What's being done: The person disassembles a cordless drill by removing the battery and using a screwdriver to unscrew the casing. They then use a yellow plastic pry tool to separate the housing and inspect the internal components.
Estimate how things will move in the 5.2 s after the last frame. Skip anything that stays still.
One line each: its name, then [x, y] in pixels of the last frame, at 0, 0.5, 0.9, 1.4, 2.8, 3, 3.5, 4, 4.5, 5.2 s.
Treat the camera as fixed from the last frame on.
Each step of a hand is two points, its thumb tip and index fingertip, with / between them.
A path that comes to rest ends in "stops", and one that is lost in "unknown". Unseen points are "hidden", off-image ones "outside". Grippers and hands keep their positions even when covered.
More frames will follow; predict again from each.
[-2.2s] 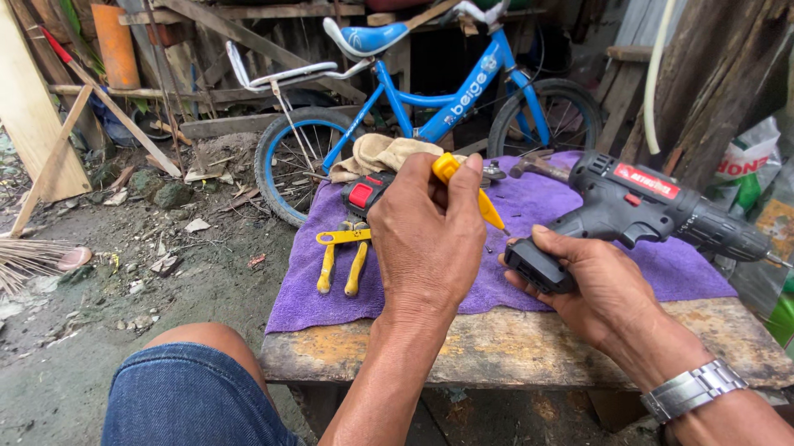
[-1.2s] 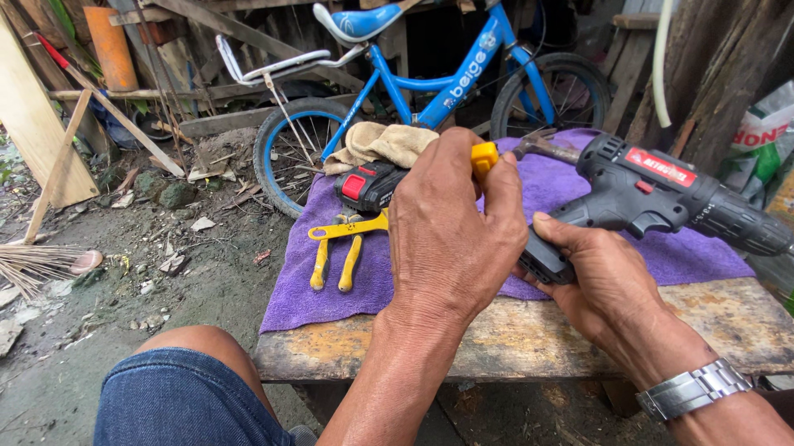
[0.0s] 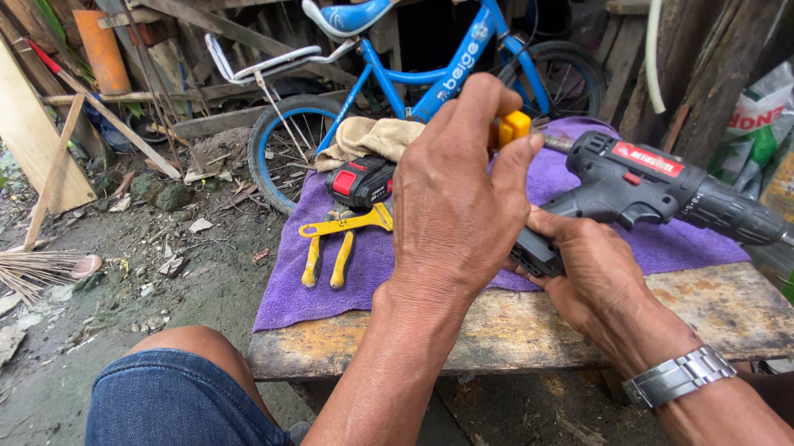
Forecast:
yellow tester screwdriver (pry tool): [512, 129] [511, 125] [508, 130] [503, 129] [494, 141] [493, 138] [493, 131] [503, 137] [495, 134] [502, 130]
left hand: [532, 139]/[506, 112] [533, 132]/[501, 109] [517, 140]/[507, 113] [529, 126]/[504, 114] [522, 122]/[520, 107] [519, 102]/[518, 103] [515, 113]/[514, 124] [548, 120]/[529, 132] [516, 133]/[514, 118] [528, 132]/[504, 123]

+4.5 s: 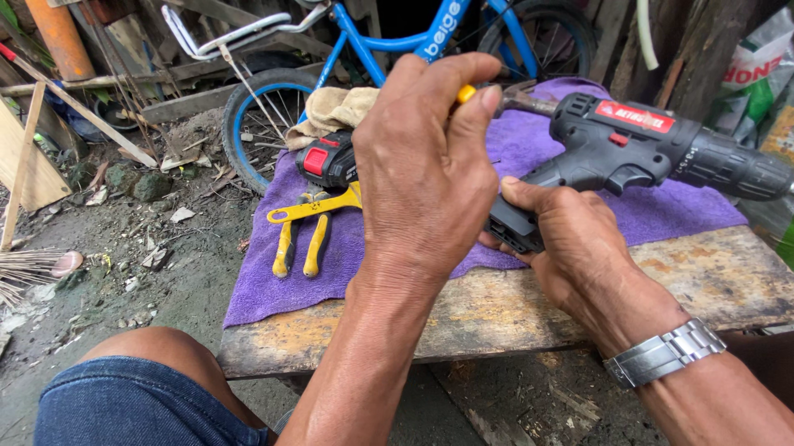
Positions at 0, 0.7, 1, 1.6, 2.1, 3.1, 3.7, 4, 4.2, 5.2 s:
dark gray cordless drill: [618, 155] [616, 152] [617, 155] [627, 146] [632, 121] [660, 98] [619, 91] [597, 89] [587, 93] [630, 124]
yellow tester screwdriver (pry tool): [465, 95] [470, 89] [472, 94] [438, 104] [455, 175] [490, 178] [484, 196] [470, 255] [466, 262] [441, 216]
left hand: [488, 92]/[485, 75] [500, 89]/[472, 80] [497, 87]/[479, 79] [449, 63]/[440, 74] [492, 149]/[480, 182] [545, 202]/[502, 154] [552, 197]/[506, 179] [527, 181]/[510, 204] [514, 180]/[497, 208] [538, 185]/[496, 222]
right hand: [507, 177]/[502, 187] [507, 180]/[502, 187] [506, 180]/[500, 186] [520, 164]/[513, 173] [525, 151]/[524, 156] [573, 154]/[570, 135] [535, 164]/[542, 170] [551, 128]/[545, 123] [588, 101]/[573, 98] [631, 121]/[615, 117]

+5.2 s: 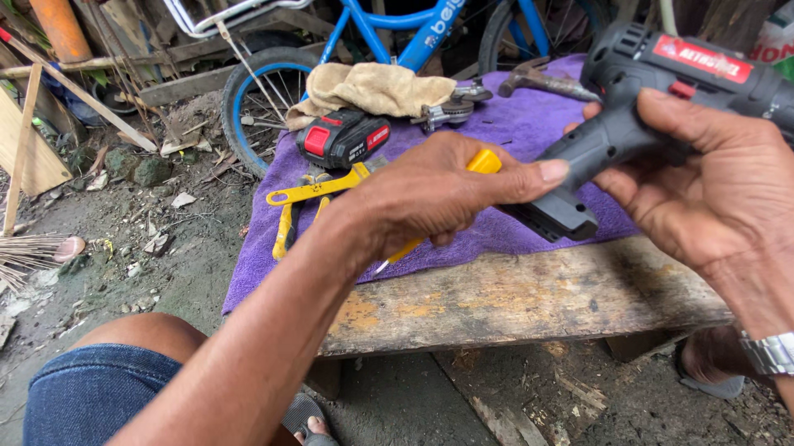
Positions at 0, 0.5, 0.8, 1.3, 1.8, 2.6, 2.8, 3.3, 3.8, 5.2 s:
dark gray cordless drill: [658, 99] [597, 142] [551, 152] [537, 160] [543, 169] [559, 185] [522, 168] [525, 170] [529, 170] [547, 142]
yellow tester screwdriver (pry tool): [447, 201] [444, 174] [438, 51] [554, 94] [560, 136] [533, 108] [528, 102] [472, 81] [450, 81] [459, 182]
left hand: [554, 166]/[506, 208] [473, 74]/[484, 123] outside/[402, 13] [526, 42]/[503, 87] [576, 78]/[541, 89] [568, 71]/[563, 83] [517, 46]/[501, 78] [449, 18]/[448, 66] [428, 24]/[432, 63] [503, 226]/[504, 211]
right hand: [656, 97]/[637, 94] [598, 149]/[588, 142] [546, 163]/[518, 161] [518, 171]/[505, 173] [506, 186]/[496, 196] [493, 206]/[507, 208] [500, 195]/[520, 215] [493, 211]/[504, 203] [495, 210]/[519, 161] [599, 134]/[614, 86]

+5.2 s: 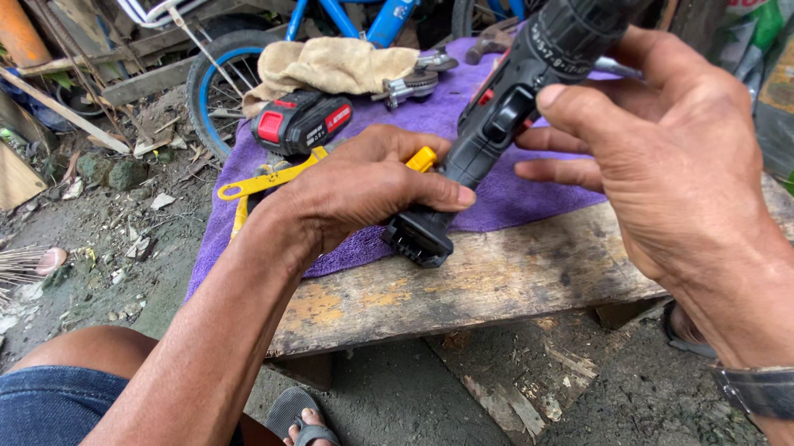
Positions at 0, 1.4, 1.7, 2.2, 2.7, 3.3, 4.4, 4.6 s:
dark gray cordless drill: [506, 109] [519, 96] [516, 111] [512, 110] [518, 94] [520, 126] [486, 169] [489, 169]
yellow tester screwdriver (pry tool): [421, 161] [433, 153] [436, 151] [430, 135] [422, 115] [393, 95] [465, 74] [466, 64]
left hand: [469, 204]/[472, 187] [486, 192]/[478, 189] [479, 194]/[459, 182] [460, 189]/[438, 166] [448, 169]/[438, 111] [449, 89]/[451, 106] outside/[482, 20] outside/[488, 35]
right hand: [558, 93]/[574, 39] [555, 86]/[588, 6] [536, 104]/[543, 71] [534, 112]/[544, 78] [527, 130]/[538, 78] [536, 140]/[537, 127] [488, 189]/[477, 185] [490, 186]/[479, 185]

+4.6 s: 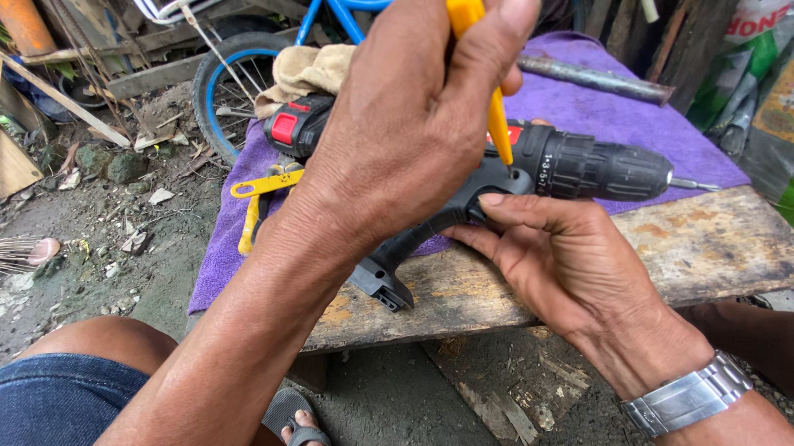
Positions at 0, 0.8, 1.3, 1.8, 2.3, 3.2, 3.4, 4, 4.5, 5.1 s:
dark gray cordless drill: [496, 177] [494, 178] [488, 178] [480, 176] [477, 176] [478, 175] [490, 176] [504, 176] [496, 177] [470, 174]
yellow tester screwdriver (pry tool): [486, 77] [514, 62] [503, 72] [493, 86] [493, 86] [485, 94] [494, 92] [493, 68] [491, 61] [476, 81]
left hand: [519, 11]/[507, 51] [556, 65]/[516, 58] [542, 64]/[514, 53] [519, 37]/[490, 62] [508, 71]/[501, 79] [484, 33]/[497, 53] [512, 52]/[488, 71] [527, 70]/[506, 26] [536, 61]/[492, 40] [469, 25]/[477, 29]
right hand: [497, 194]/[486, 192] [496, 198]/[485, 189] [494, 195]/[481, 187] [495, 198]/[485, 185] [493, 196]/[479, 180] [495, 198]/[472, 174] [494, 197]/[475, 177] [489, 192]/[467, 187] [482, 192]/[466, 180] [480, 186]/[471, 172]

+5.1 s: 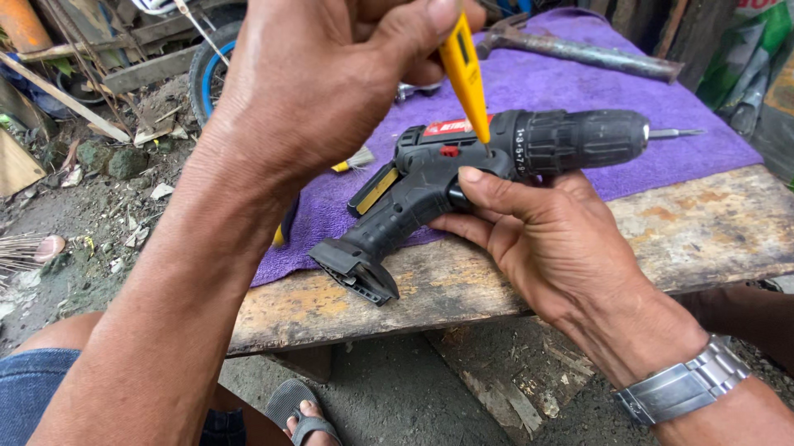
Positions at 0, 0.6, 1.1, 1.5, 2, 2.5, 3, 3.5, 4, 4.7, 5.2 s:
dark gray cordless drill: [462, 161] [456, 157] [453, 155] [451, 149] [455, 147] [475, 119] [478, 116] [473, 121] [467, 123] [458, 117] [460, 109]
yellow tester screwdriver (pry tool): [462, 62] [458, 68] [458, 72] [456, 68] [449, 65] [437, 45] [449, 42] [455, 53] [413, 46] [417, 43] [442, 41]
left hand: [450, 1]/[461, 6] [487, 4]/[443, 36] outside/[450, 22] outside [464, 16]/[438, 30] outside/[390, 28] outside/[388, 62] [415, 4]/[397, 76] outside/[389, 4] outside outside/[394, 65]
right hand: [472, 173]/[463, 159] [469, 165]/[471, 151] [465, 165]/[475, 148] [467, 161]/[471, 146] [463, 157]/[465, 147] [451, 128]/[498, 86] [443, 121]/[490, 87] [437, 114]/[487, 73] [434, 122]/[485, 79] [456, 121]/[487, 89] [455, 118]/[489, 89]

